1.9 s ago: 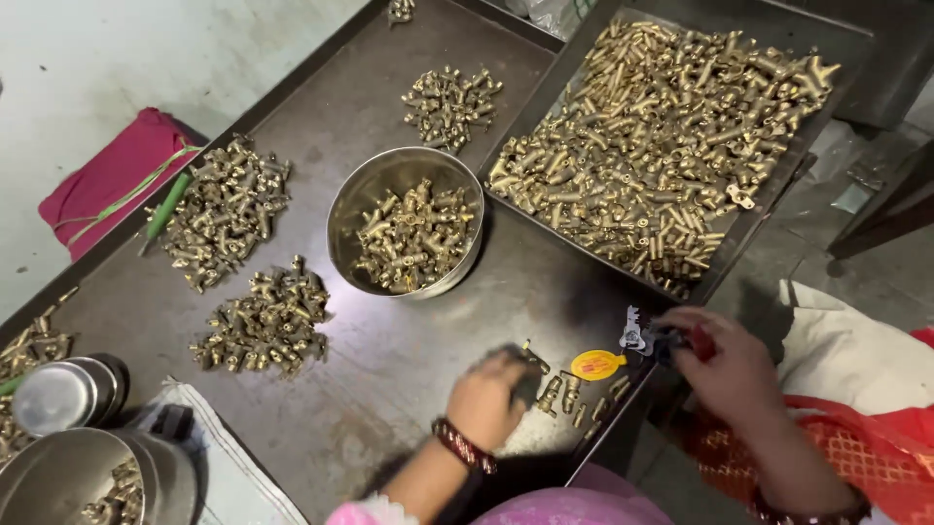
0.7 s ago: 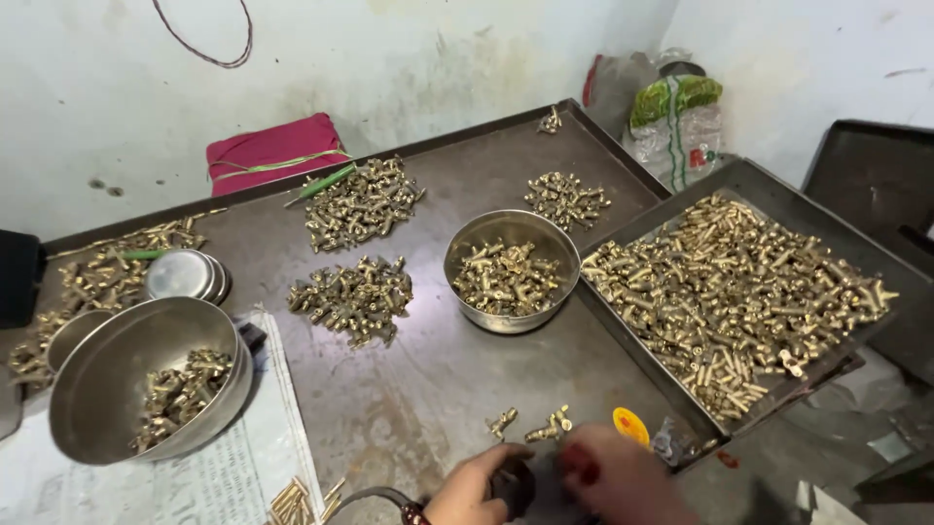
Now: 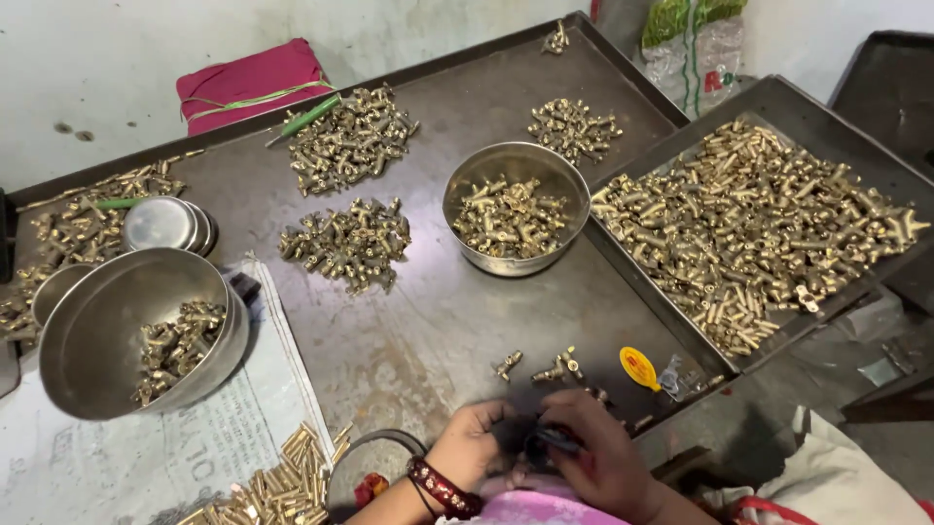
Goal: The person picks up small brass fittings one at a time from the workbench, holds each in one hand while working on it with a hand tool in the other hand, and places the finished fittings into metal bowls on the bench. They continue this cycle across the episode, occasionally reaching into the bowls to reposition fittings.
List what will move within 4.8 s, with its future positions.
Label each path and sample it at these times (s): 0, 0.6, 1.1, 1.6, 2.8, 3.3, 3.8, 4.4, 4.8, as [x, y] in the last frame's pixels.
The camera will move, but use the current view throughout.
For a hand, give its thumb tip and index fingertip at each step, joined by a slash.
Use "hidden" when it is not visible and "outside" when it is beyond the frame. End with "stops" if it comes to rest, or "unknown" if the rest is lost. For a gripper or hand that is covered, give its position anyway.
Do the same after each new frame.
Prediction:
red-handled hand tool: [578, 455] [579, 359] [590, 425] [596, 438] [663, 389] [647, 365] [693, 344] [598, 419] [594, 421]
dark blue cloth scrap: [543, 446] [571, 375] [563, 409] [565, 429] hidden hidden [681, 368] [644, 391] [613, 410]
dark grey gripping pad: [511, 433] [483, 410] [503, 413] [506, 418] [552, 329] [526, 426] [526, 436] [507, 420] [514, 424]
keys with yellow tag: [642, 369] [642, 369] [642, 369] [642, 369] [642, 369] [648, 345] [625, 335] stops
small brass fitting: hidden [508, 396] [530, 393] [531, 407] hidden hidden hidden hidden hidden
left hand: [520, 428]/[523, 428] [481, 421]/[500, 388] [512, 410]/[522, 389] [527, 422]/[513, 391] [539, 343]/[554, 316] [516, 432]/[540, 408] [511, 447]/[536, 420] [506, 428]/[523, 409] [512, 432]/[532, 407]
right hand: [556, 450]/[549, 418] [571, 372]/[580, 354] [584, 408]/[554, 379] [582, 433]/[556, 399] [680, 396]/[666, 388] [651, 364]/[671, 366] [688, 361]/[688, 346] [618, 428]/[627, 423] [597, 437]/[606, 418]

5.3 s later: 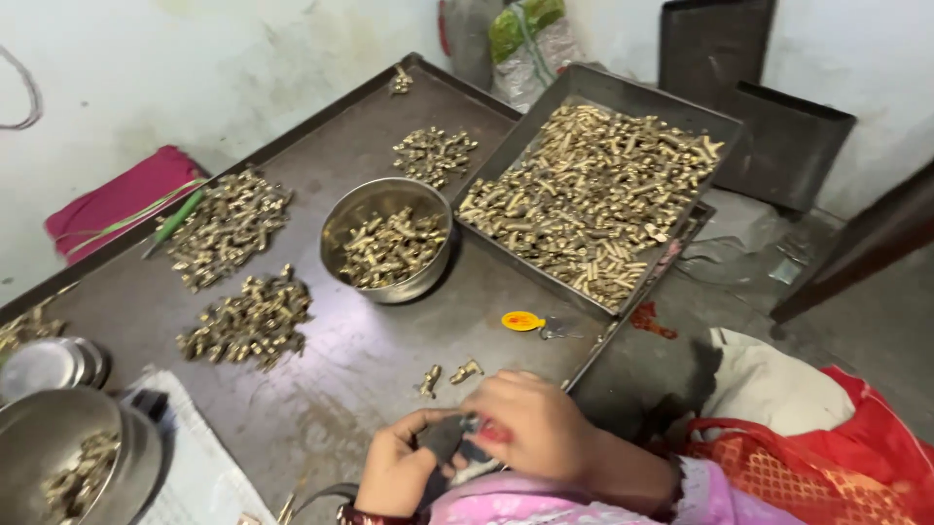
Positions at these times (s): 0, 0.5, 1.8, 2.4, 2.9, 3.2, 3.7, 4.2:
red-handled hand tool: [493, 433] [461, 443] [490, 442] [525, 397] [569, 378] [608, 338] [529, 370] [487, 382]
dark blue cloth scrap: [470, 435] [441, 439] [466, 435] [495, 403] [541, 380] [580, 338] [525, 367] [469, 396]
dark grey gripping pad: [441, 439] [425, 441] [416, 428] [412, 375] [375, 263] [454, 335] [486, 443] [423, 440]
small brass fitting: [470, 423] hidden [434, 409] [423, 351] [360, 240] hidden hidden hidden
small brass fitting: hidden hidden hidden hidden [508, 378] [508, 378] [508, 378] [444, 419]
left hand: [450, 437]/[461, 420] [437, 435]/[452, 420] [413, 439]/[427, 407] [408, 383]/[417, 343] [369, 266]/[370, 242] [446, 347]/[465, 312] [478, 455]/[501, 431] [413, 456]/[416, 396]
right hand: [475, 444]/[473, 413] [459, 422]/[449, 391] [482, 439]/[450, 412] [510, 412]/[491, 377] [549, 389]/[541, 357] [592, 347]/[576, 315] [550, 375]/[552, 369] [460, 419]/[470, 419]

